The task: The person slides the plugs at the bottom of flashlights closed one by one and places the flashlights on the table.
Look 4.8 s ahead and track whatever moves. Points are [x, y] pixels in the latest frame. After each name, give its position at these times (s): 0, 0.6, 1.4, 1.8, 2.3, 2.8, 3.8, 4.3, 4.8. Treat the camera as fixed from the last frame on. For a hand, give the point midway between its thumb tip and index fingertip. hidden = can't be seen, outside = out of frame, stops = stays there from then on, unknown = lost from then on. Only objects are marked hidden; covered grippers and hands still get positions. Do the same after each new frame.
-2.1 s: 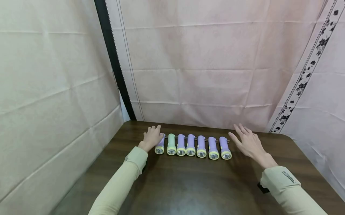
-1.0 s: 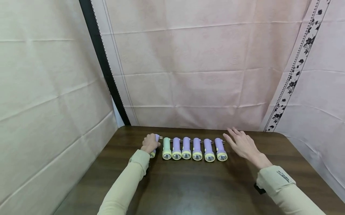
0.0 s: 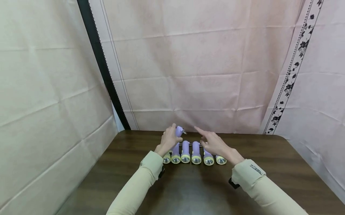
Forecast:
purple flashlight: [175, 139] [183, 141] [187, 143] [163, 146] [158, 153] [157, 154] [155, 157] stops
green flashlight: [167, 156] [167, 156] [167, 156] [167, 156] [167, 156] [167, 156] [167, 143] [177, 140] [182, 141]
left hand: [178, 133] [185, 138] [188, 138] [163, 139] [158, 146] [160, 144] [167, 143] [177, 141] [181, 141]
right hand: [197, 134] [192, 138] [195, 139] [200, 137] [205, 138] [207, 143] [211, 141] [195, 139] [190, 139]

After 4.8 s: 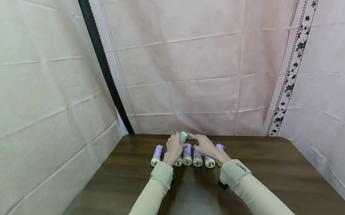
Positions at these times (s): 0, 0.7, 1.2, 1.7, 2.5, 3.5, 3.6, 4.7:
green flashlight: [182, 142] [182, 142] [183, 143] [168, 152] hidden [166, 157] stops
purple flashlight: [178, 160] [178, 160] [178, 160] [178, 160] [178, 160] hidden hidden [188, 143]
left hand: [182, 141] [184, 141] [185, 141] [170, 145] [169, 147] [179, 151] [178, 150] [189, 143]
right hand: [190, 139] [191, 139] [190, 139] [194, 137] [193, 142] [200, 148] [202, 149] [195, 142]

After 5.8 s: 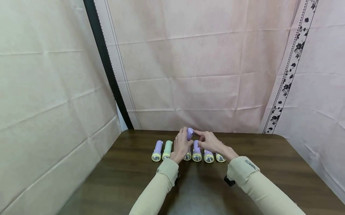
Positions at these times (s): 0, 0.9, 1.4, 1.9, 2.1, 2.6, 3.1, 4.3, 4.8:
purple flashlight: [188, 138] [190, 138] [181, 149] hidden hidden hidden hidden [177, 148] [177, 148]
purple flashlight: [188, 154] [188, 154] [188, 154] [188, 154] [188, 154] [188, 154] [188, 154] [189, 141] [192, 140]
left hand: [190, 135] [191, 136] [180, 143] [178, 144] [179, 145] [179, 147] [182, 144] [189, 139] [192, 139]
right hand: [195, 136] [194, 136] [199, 140] [200, 140] [200, 140] [199, 140] [198, 141] [203, 140] [202, 138]

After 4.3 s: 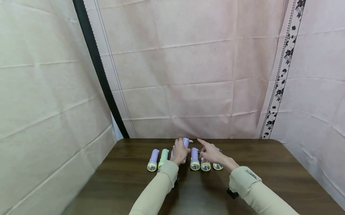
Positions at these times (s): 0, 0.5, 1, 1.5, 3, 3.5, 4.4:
purple flashlight: [184, 148] [187, 146] [186, 146] [185, 146] [182, 156] [184, 157] [177, 150]
left hand: [185, 146] [188, 145] [188, 145] [189, 144] [185, 150] [186, 151] [196, 151]

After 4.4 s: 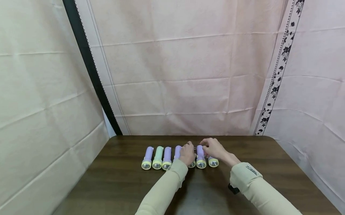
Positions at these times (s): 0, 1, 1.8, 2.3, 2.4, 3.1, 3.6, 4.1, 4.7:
purple flashlight: [192, 158] [191, 148] [189, 145] [190, 147] [190, 148] [189, 158] [188, 159] [185, 154] [185, 154]
left hand: [191, 149] [192, 143] [191, 141] [192, 142] [191, 142] [190, 150] [189, 148] [201, 149] [200, 147]
right hand: [201, 146] [201, 141] [196, 139] [195, 140] [194, 140] [195, 138] [199, 142] [208, 143] [209, 138]

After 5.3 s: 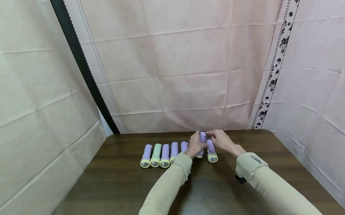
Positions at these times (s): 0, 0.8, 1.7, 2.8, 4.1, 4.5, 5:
purple flashlight: [202, 145] [201, 143] [199, 160] [194, 151] stops
purple flashlight: [211, 151] [211, 151] [211, 151] [215, 156] [208, 143] [210, 144] [208, 149]
left hand: [203, 139] [202, 136] [198, 148] [212, 146] [209, 139] stops
right hand: [207, 134] [204, 133] [209, 135] [217, 134] [216, 134] [216, 134] [215, 131]

